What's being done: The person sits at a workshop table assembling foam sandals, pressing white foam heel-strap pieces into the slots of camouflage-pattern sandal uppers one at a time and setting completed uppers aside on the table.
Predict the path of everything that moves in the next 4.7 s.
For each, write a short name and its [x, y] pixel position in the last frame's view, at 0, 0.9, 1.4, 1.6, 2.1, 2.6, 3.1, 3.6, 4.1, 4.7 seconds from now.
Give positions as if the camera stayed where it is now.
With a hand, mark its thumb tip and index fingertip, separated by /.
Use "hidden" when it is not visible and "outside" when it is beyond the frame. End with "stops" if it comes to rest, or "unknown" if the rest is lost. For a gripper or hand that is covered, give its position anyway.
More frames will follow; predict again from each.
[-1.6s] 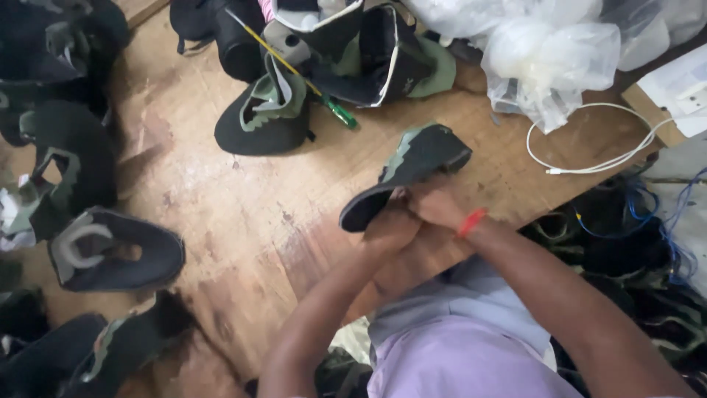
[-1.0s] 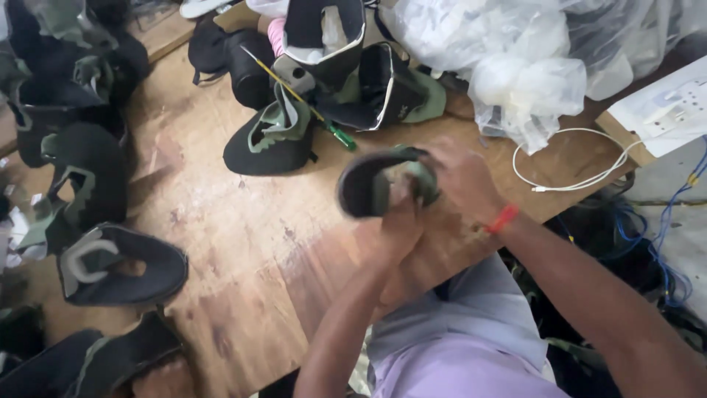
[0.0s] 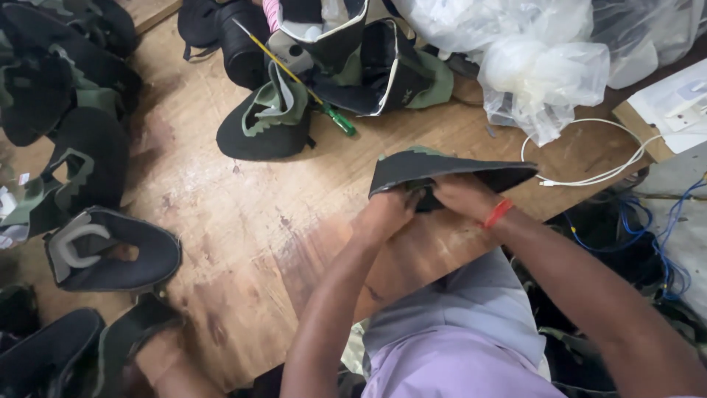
black and green shoe upper: [442, 171] [450, 166] [450, 169] [450, 172] [454, 176] [449, 178] [462, 175] [613, 303] hidden hidden
black and green shoe upper: [265, 122] [265, 122] [265, 122] [265, 122] [265, 122] [265, 122] [265, 122] [265, 122] [270, 126] [431, 231]
left hand: [420, 195]/[414, 175] [425, 195]/[424, 191] [416, 214]/[422, 191] [434, 218]/[434, 187] [459, 235]/[446, 195] [462, 254]/[438, 220] [426, 205]/[437, 175] [455, 207]/[471, 187] [272, 143]/[265, 123] [420, 210]/[412, 202]
right hand: [435, 188]/[425, 169] [436, 170]/[429, 157] [450, 181]/[444, 163] [455, 180]/[445, 166] [451, 239]/[449, 221] [426, 203]/[407, 187] [407, 224]/[401, 205] [397, 259]/[396, 241] [391, 264]/[384, 236] [474, 215]/[451, 184]

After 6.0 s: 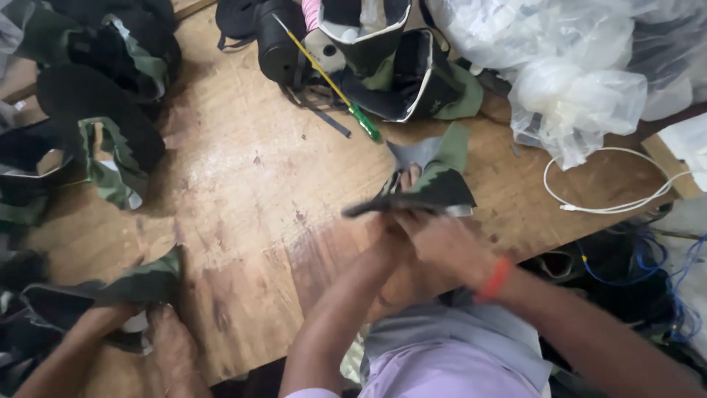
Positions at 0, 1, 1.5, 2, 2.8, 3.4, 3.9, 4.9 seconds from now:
black and green shoe upper: [422, 186] [442, 168] [444, 170] [437, 169] [448, 161] [450, 185] [463, 176] [440, 158]
left hand: [422, 190]/[414, 174] [419, 213]/[417, 213] [418, 214]/[420, 211] [444, 207]/[438, 187] [450, 213]/[444, 204] [459, 201]/[460, 181] [458, 205]/[460, 198] [425, 184]/[429, 169]
right hand: [414, 233]/[393, 207] [456, 179]/[456, 180] [455, 188]/[456, 184] [439, 191]/[444, 188] [440, 177]/[444, 181] [450, 205]/[448, 173] [454, 204]/[452, 195] [460, 205]/[460, 204]

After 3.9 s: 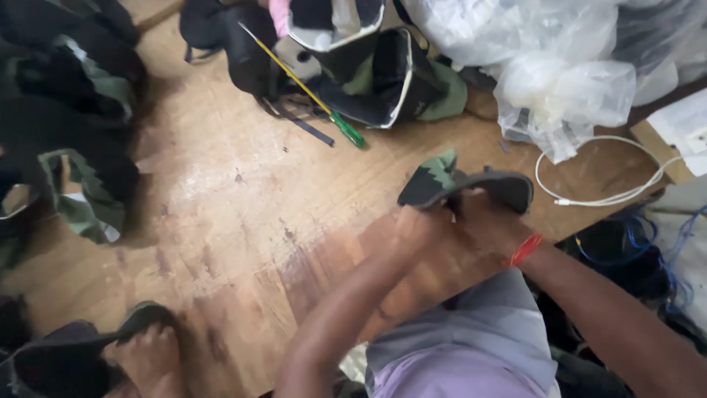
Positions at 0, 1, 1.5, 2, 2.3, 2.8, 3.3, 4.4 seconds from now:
black and green shoe upper: [458, 186] [433, 169] [431, 180] [445, 173] [447, 189] [441, 177] [445, 179] [441, 204]
left hand: [457, 217]/[458, 209] [421, 197]/[424, 181] [429, 219]/[434, 185] [444, 201]/[441, 179] [439, 196]/[441, 195] [431, 193]/[433, 189] [437, 202]/[440, 189] [433, 221]/[443, 200]
right hand: [452, 213]/[449, 204] [458, 213]/[458, 212] [455, 223]/[461, 226] [460, 212]/[464, 215] [465, 216]/[462, 207] [458, 214]/[451, 190] [460, 211]/[459, 195] [451, 225]/[442, 193]

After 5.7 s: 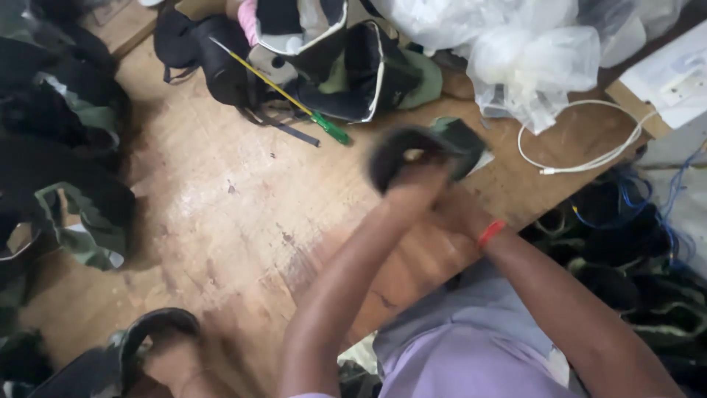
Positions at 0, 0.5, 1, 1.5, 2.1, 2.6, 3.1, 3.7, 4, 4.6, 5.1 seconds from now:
black and green shoe upper: [426, 153] [384, 180] [398, 188] [403, 181] [405, 191] [404, 188] [410, 196] [388, 198] [426, 180] [441, 181] [441, 179]
left hand: [417, 173]/[415, 167] [393, 186]/[394, 182] [412, 194]/[414, 171] [412, 180]/[412, 164] [402, 192]/[405, 170] [402, 200]/[409, 173] [412, 236]/[420, 211] [438, 223]/[442, 201] [425, 202]/[407, 182] [413, 200]/[414, 173] [412, 193]/[413, 176]
right hand: [425, 201]/[422, 185] [419, 189]/[416, 180] [428, 204]/[420, 189] [447, 200]/[443, 193] [426, 224]/[437, 204] [425, 237]/[422, 201] [413, 215]/[405, 199] [429, 177]/[403, 154] [431, 240]/[429, 235] [436, 188]/[425, 173] [418, 195]/[422, 165]

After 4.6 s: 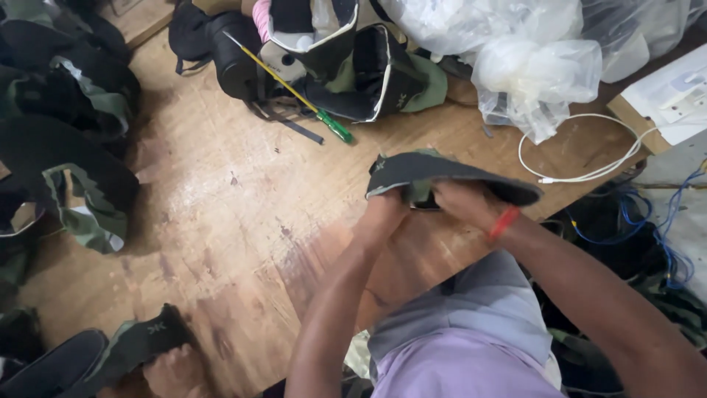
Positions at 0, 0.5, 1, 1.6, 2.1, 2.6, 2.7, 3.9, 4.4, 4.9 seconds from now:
black and green shoe upper: [442, 177] [442, 176] [445, 175] [450, 172] [449, 176] [443, 185] [448, 179] [462, 168] [464, 166] [460, 172]
left hand: [413, 194]/[415, 168] [412, 188]/[414, 171] [419, 189]/[420, 172] [419, 212]/[422, 191] [418, 192]/[422, 178] [401, 197]/[412, 175] [401, 201]/[412, 182] [423, 180]/[431, 163] [419, 198]/[425, 180] [416, 226]/[413, 224]
right hand: [436, 184]/[426, 169] [417, 190]/[423, 161] [429, 168]/[423, 157] [439, 175]/[434, 158] [433, 188]/[434, 176] [444, 205]/[436, 196] [448, 197]/[439, 183] [463, 185]/[443, 168] [456, 185]/[447, 168] [444, 215]/[436, 173]

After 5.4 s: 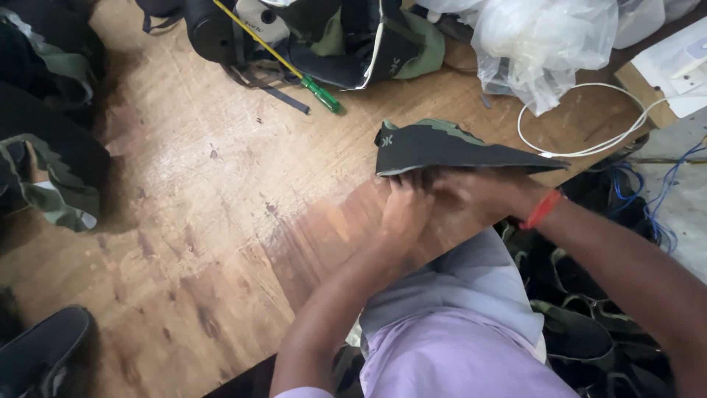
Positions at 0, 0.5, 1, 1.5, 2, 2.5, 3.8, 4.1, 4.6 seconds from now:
black and green shoe upper: [451, 151] [452, 145] [439, 144] [647, 266] hidden hidden hidden hidden hidden
black and green shoe upper: [298, 18] [298, 18] [298, 18] [298, 18] outside [458, 219] [403, 174] [380, 153] [419, 140]
left hand: [426, 195]/[426, 163] [418, 214]/[416, 197] [409, 202]/[421, 170] [468, 143]/[468, 123] [271, 12]/[284, 24] [371, 173]/[374, 167] [443, 215]/[439, 207] [404, 177]/[403, 152] [401, 178]/[400, 156]
right hand: [447, 192]/[436, 171] [427, 181]/[411, 163] [411, 202]/[392, 185] [398, 233]/[385, 214] [400, 249]/[388, 233] [471, 208]/[492, 155] [463, 159]/[444, 130] [418, 221]/[397, 212] [434, 153]/[432, 147]

